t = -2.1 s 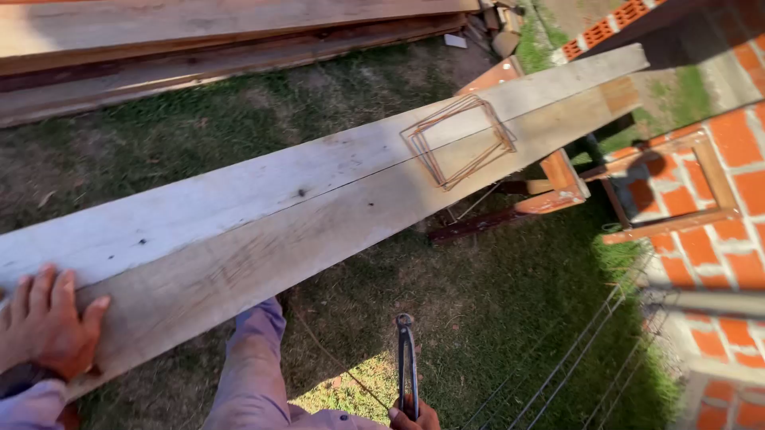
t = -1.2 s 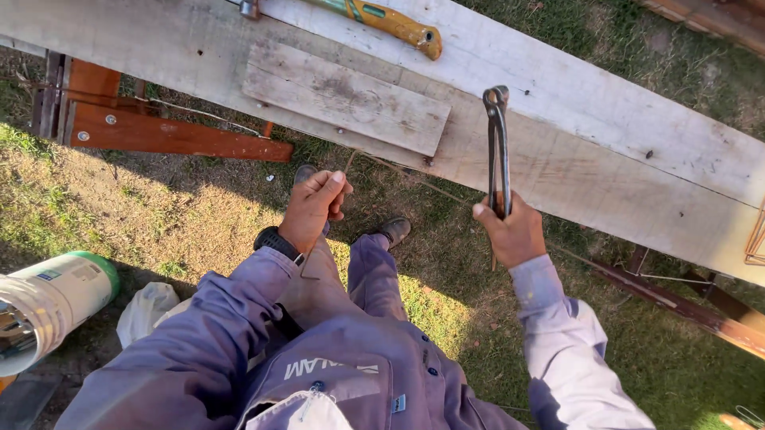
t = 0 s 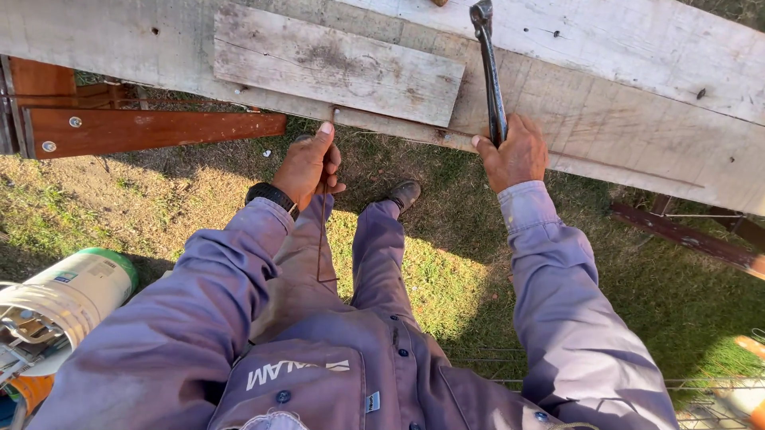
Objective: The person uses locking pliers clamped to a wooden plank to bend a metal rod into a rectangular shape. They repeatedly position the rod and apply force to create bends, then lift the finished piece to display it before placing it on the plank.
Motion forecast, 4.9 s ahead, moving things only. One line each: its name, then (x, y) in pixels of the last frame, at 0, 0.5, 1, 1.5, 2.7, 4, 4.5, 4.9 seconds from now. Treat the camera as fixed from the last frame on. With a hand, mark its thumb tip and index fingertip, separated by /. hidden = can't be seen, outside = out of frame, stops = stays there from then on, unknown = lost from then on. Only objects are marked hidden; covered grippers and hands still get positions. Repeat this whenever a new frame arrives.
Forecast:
long steel pincer pliers: (493, 81) (500, 89) (532, 129) (501, 192) (462, 198) (392, 183) (405, 196) (465, 216)
left hand: (332, 124)/(342, 160) (330, 119)/(339, 140) (328, 117)/(341, 139) (328, 121)/(342, 139) (331, 117)/(347, 133) (334, 120)/(341, 145) (337, 116)/(342, 155) (334, 111)/(344, 159)
right hand: (478, 141)/(497, 133) (484, 139)/(500, 137) (529, 169)/(517, 170) (528, 216)/(499, 209) (471, 261)/(465, 262) (328, 209)/(324, 206) (357, 243)/(349, 208) (417, 243)/(418, 244)

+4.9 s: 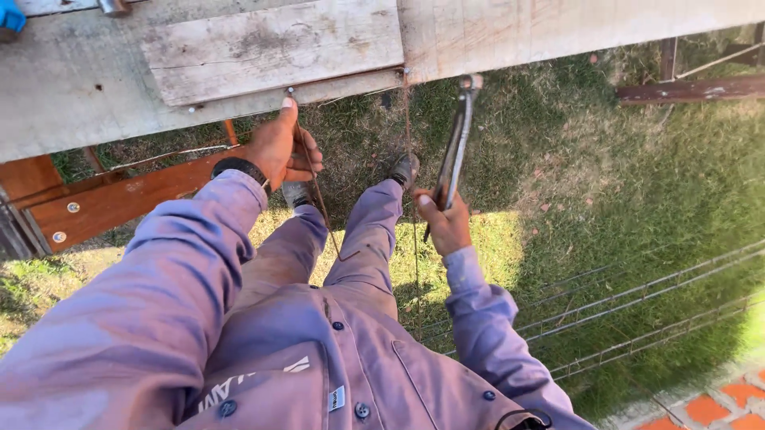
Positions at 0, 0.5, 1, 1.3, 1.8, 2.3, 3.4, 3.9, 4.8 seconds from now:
long steel pincer pliers: (454, 149) (434, 147) (472, 115) (441, 112) outside outside (479, 108) (475, 106) (395, 147)
thin rusty metal rod: (400, 68) (406, 70) (399, 26) (278, 35) (199, 106) (205, 111) (190, 125) (209, 112) (205, 110)
left hand: (286, 101)/(315, 144) (296, 103)/(321, 148) (286, 108)/(281, 108) (203, 127)/(208, 151) (215, 179)/(241, 214) (220, 172)/(254, 199) (205, 173)/(235, 215) (203, 175)/(233, 219) (211, 166)/(238, 208)
right hand: (419, 196)/(420, 196) (416, 193)/(417, 196) (448, 196)/(446, 195) (454, 181)/(454, 180) (453, 61)/(465, 49) (451, 63)/(467, 49) (529, 121)/(494, 134) (519, 127)/(515, 148) (367, 213)/(363, 210)

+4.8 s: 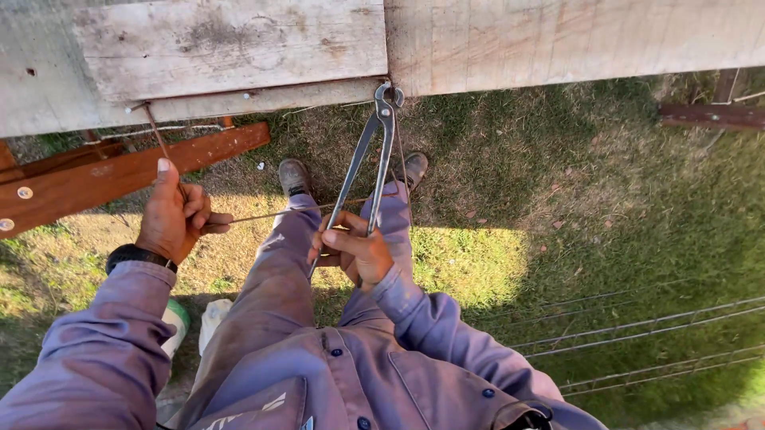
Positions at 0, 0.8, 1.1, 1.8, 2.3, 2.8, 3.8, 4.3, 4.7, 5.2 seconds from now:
long steel pincer pliers: (368, 165) (348, 156) (349, 157) (346, 153) (348, 157) (423, 157) (446, 130) (481, 67) (440, 75) (428, 2)
thin rusty metal rod: (147, 105) (148, 105) (143, 107) (147, 105) (147, 103) (151, 104) (131, 117) (120, 152) (181, 220) (330, 301)
left hand: (162, 164)/(191, 211) (158, 162)/(185, 210) (157, 161)/(186, 209) (159, 161)/(187, 208) (159, 160)/(189, 205) (167, 158)/(201, 198) (148, 153)/(162, 178) (167, 215)/(150, 199) (201, 219)/(208, 220) (269, 146)/(286, 180)
right hand: (326, 237)/(324, 231) (288, 214)/(286, 207) (300, 219)/(292, 209) (292, 206)/(280, 203) (296, 224)/(286, 206) (401, 208)/(404, 206) (399, 209)/(412, 195) (423, 235)/(437, 211) (430, 255)/(438, 231) (432, 116)/(444, 98)

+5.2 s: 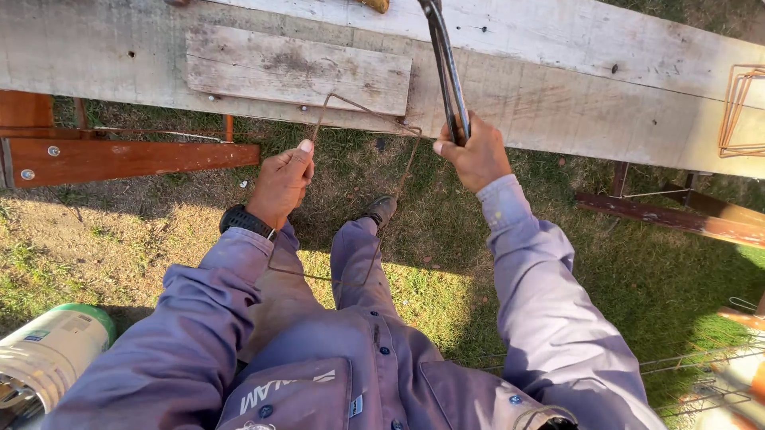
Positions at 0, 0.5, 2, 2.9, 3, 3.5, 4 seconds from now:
long steel pincer pliers: (446, 72) (399, 68) (481, 125) (446, 166) (431, 173) (378, 164) (430, 197)
thin rusty metal rod: (332, 281) (335, 275) (347, 269) (352, 257) (348, 260) (368, 263) (337, 272)
left hand: (309, 145)/(314, 175) (300, 152)/(309, 183) (291, 158)/(301, 189) (293, 154)/(303, 187) (297, 157)/(306, 190) (305, 157)/(310, 190) (312, 220)/(310, 228)
right hand: (435, 146)/(445, 135) (417, 121)/(424, 108) (495, 182)/(471, 188) (438, 245)/(430, 247) (409, 254)/(402, 254) (305, 208)/(302, 206) (392, 259)/(383, 255)

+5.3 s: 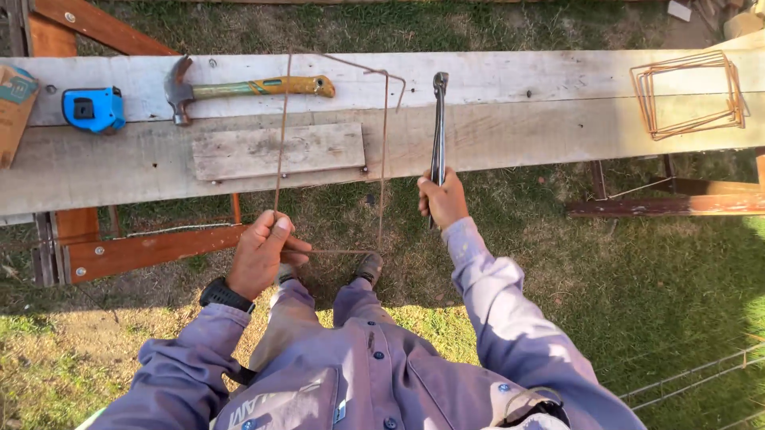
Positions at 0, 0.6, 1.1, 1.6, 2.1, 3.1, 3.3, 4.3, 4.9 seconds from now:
long steel pincer pliers: (438, 141) (313, 127) stops
thin rusty metal rod: (335, 251) (312, 216) (305, 187) (286, 182) (272, 200) (270, 249) (260, 235) (276, 225) (270, 232)
left hand: (286, 219)/(292, 230) (255, 184)/(270, 198) (213, 84)/(223, 144) (181, 82)/(205, 140) (134, 69)/(197, 110) outside (138, 98)/(189, 134) (170, 130)/(185, 181) (164, 138)/(182, 188)
right hand: (420, 180)/(425, 177) (383, 144)/(358, 154) (396, 106)/(371, 122) (378, 89)/(363, 116) (370, 119)/(348, 128) (360, 159)/(346, 182) (346, 159)/(337, 185) (341, 148)/(361, 187) (329, 156)/(353, 190)

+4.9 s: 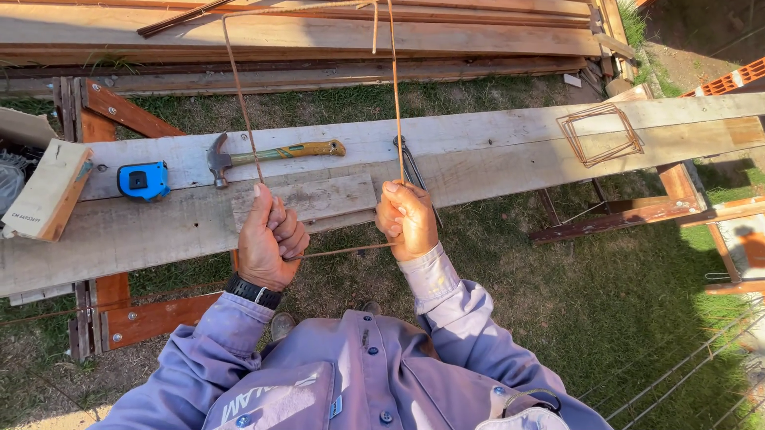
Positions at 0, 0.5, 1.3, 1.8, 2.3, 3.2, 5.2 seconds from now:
thin rusty metal rod: (344, 251) (337, 256) (315, 260) (364, 297) (372, 301) (363, 309) hidden
left hand: (258, 187)/(271, 225) (246, 185)/(261, 223) (228, 159)/(253, 167) (271, 112)/(222, 153) (254, 101)/(235, 156) (256, 109)/(231, 157) (319, 295)/(308, 318)
right hand: (386, 187)/(406, 210) (375, 203)/(381, 225) (362, 237)/(361, 246) (417, 226)/(400, 231) (438, 231)/(423, 236) (414, 247)/(406, 255) (562, 178)/(562, 182)

